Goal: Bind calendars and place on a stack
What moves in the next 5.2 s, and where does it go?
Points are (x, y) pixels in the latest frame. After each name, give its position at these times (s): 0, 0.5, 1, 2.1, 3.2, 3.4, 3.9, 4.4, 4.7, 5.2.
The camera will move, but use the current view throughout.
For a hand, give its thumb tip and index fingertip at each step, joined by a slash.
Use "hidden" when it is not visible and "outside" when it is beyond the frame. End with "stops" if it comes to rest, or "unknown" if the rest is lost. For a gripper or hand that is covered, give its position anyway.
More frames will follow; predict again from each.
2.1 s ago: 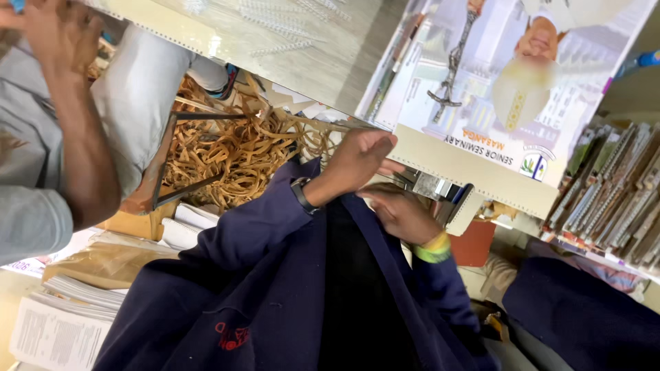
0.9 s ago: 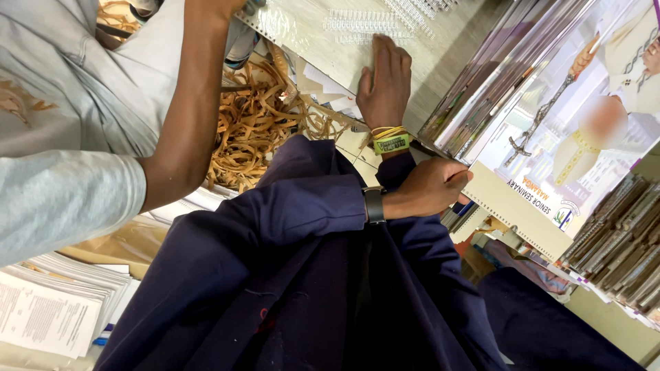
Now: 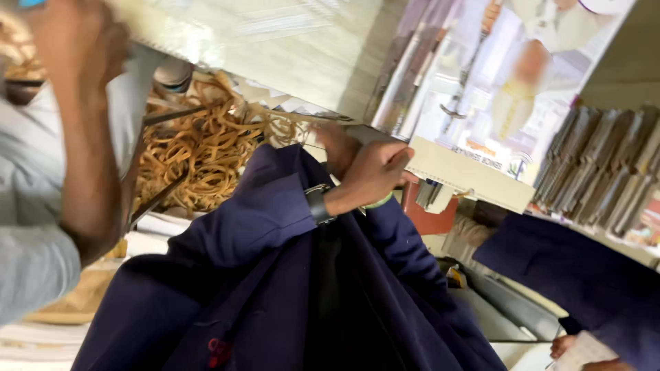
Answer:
liturgical calendar with beige header strip: (510, 72) (512, 100) (515, 97) (506, 110) (503, 112) (504, 107) (506, 106) stops
white wire binding coil: (375, 124) (434, 177) (436, 175) (431, 174) (435, 174) (434, 175) (439, 173) (445, 172) stops
left hand: (411, 156)/(419, 161) (406, 146)/(411, 163) (418, 161)/(422, 154) (411, 156)/(408, 166) (411, 170)/(410, 166) (405, 157)/(406, 165) (414, 171)/(407, 170) (425, 165)/(419, 170) (435, 167)/(425, 174) (428, 163)/(421, 173)
right hand: (341, 118)/(339, 118) (430, 180)/(428, 176) (424, 176)/(418, 172) (420, 170)/(427, 195) (421, 168)/(425, 193) (416, 170)/(423, 193) (419, 166)/(422, 192) (440, 173)/(436, 176) (455, 174)/(453, 187) (459, 168)/(446, 187)

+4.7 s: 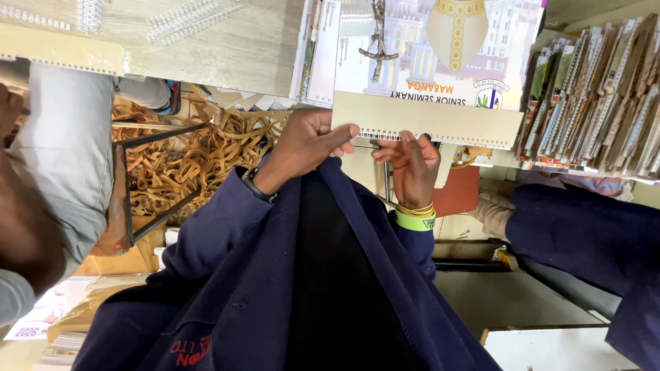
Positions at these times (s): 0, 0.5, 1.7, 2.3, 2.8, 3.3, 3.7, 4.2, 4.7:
liturgical calendar with beige header strip: (438, 43) (435, 41) (357, 15) (396, 62) (401, 60) (400, 59) (401, 60) (399, 60) (407, 47)
white wire binding coil: (392, 135) (387, 135) (340, 141) (332, 132) (328, 128) stops
white wire binding coil: hidden hidden hidden (396, 197) (418, 153) (427, 154) (430, 154) (431, 153) (423, 153)
left hand: (357, 129)/(353, 140) (349, 126)/(348, 140) (321, 127)/(312, 147) (371, 155)/(367, 160) (389, 139)/(389, 150) (392, 154)/(385, 148) (396, 153)/(387, 152) (400, 146)/(388, 151) (396, 145)/(391, 151)
right hand: (407, 136)/(407, 151) (407, 127)/(398, 152) (221, 73)/(213, 66) (385, 210)/(383, 201) (416, 155)/(415, 147) (403, 162)/(408, 157) (426, 155)/(421, 163) (453, 160)/(443, 169) (427, 154)/(416, 166)

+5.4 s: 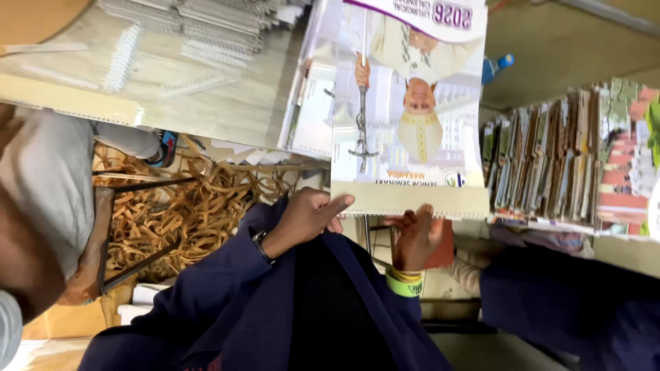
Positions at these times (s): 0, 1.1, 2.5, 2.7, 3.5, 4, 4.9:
liturgical calendar with beige header strip: (410, 93) (418, 127) (398, 115) (380, 130) (493, 12) outside hidden
white wire binding coil: (371, 212) (379, 214) (382, 148) (420, 245) hidden hidden hidden
white wire binding coil: (454, 215) (462, 220) (500, 147) (487, 206) hidden hidden hidden
left hand: (350, 202)/(336, 230) (358, 212)/(361, 213) (364, 157)/(364, 159) (396, 254)/(398, 246) (343, 231)/(332, 228) (268, 197)/(263, 204) (401, 192)/(411, 164)
right hand: (427, 211)/(430, 218) (436, 213)/(428, 213) (475, 192)/(481, 163) (461, 219)/(456, 211) (644, 77)/(607, 114) outside (487, 157)/(484, 143)

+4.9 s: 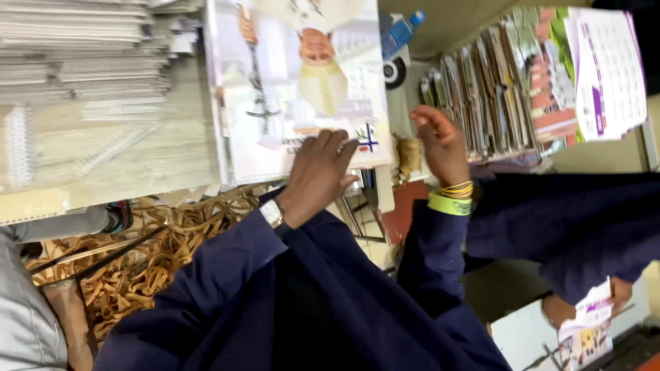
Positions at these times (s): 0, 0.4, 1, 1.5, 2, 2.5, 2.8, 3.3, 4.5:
liturgical calendar with punched edge: (302, 72) (291, 91) (294, 93) (298, 98) (310, 108) (299, 142) (311, 142) (305, 138) (316, 98)
left hand: (358, 179)/(357, 150) (361, 162)/(350, 149) (352, 172)/(345, 148) (327, 143)/(329, 142) (345, 202)/(341, 196) (267, 212)/(266, 214) (278, 204)/(283, 205) (262, 202)/(268, 202) (252, 213)/(266, 206)
right hand: (422, 120)/(416, 107) (405, 158)/(398, 141) (402, 153)/(392, 135) (400, 156)/(385, 132) (430, 135)/(384, 120) (381, 169)/(384, 163) (372, 172)/(377, 168) (415, 170)/(422, 165) (379, 191)/(369, 179)

